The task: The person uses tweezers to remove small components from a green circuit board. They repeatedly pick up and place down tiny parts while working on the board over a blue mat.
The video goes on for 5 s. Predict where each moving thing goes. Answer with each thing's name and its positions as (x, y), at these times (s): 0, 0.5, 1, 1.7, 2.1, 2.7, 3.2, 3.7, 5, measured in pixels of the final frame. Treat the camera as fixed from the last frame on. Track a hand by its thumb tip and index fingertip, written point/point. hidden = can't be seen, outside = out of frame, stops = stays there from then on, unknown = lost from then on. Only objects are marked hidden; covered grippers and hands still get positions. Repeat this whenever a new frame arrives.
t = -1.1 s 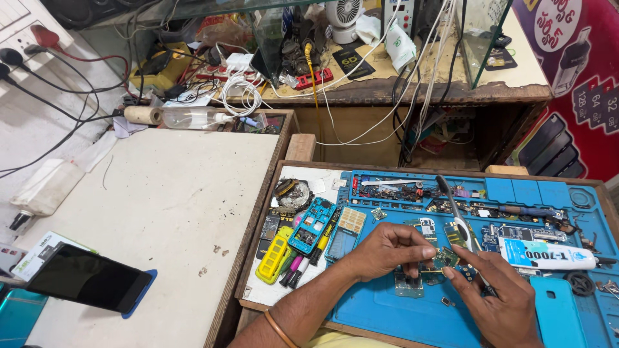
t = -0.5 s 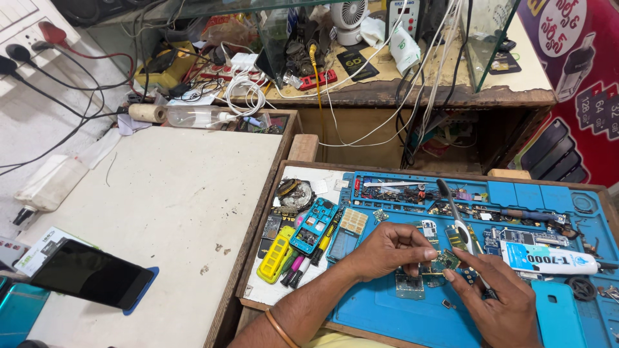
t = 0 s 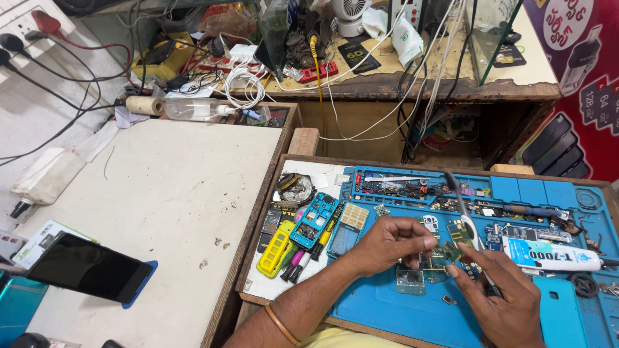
grey and white toothbrush: (472, 233) (457, 240) (445, 246) (443, 246) (442, 245) (438, 248) (437, 248) (456, 232) (458, 235)
small green circuit board: (448, 252) (414, 206) (413, 205) (402, 211) (401, 206) (385, 200) (390, 203) (444, 246) (444, 259)
left hand: (428, 241)/(432, 244) (399, 206)/(400, 209) (398, 206)/(398, 211) (391, 197)/(392, 206) (391, 196)/(387, 207) (374, 183)/(373, 194) (383, 189)/(378, 201) (424, 234)/(423, 239) (446, 268)/(440, 268)
right hand: (452, 274)/(462, 245) (465, 271)/(471, 239) (452, 275)/(451, 249) (451, 274)/(447, 248) (450, 273)/(446, 250) (448, 276)/(442, 250) (445, 273)/(440, 249) (459, 265)/(458, 246) (453, 271)/(452, 256)

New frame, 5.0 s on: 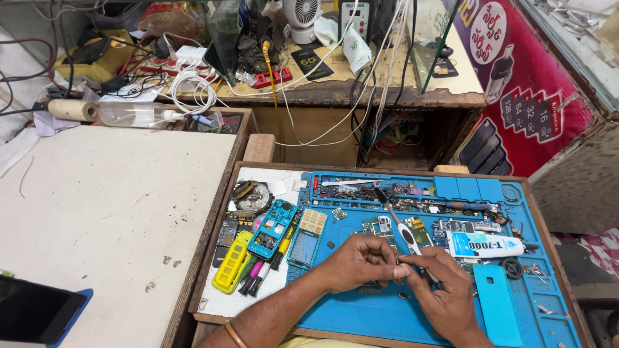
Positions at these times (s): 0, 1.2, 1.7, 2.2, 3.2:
grey and white toothbrush: (409, 238) (396, 248) stops
small green circuit board: (398, 261) (363, 206) (360, 204) (367, 214) (363, 207)
left hand: (399, 270)/(394, 270) (361, 217)/(362, 195) (357, 215)/(353, 195) (366, 226)/(365, 204) (360, 217)/(359, 196)
right hand: (406, 272)/(405, 258) (405, 269)/(402, 242) (400, 276)/(399, 248) (403, 273)/(403, 243) (400, 277)/(399, 248)

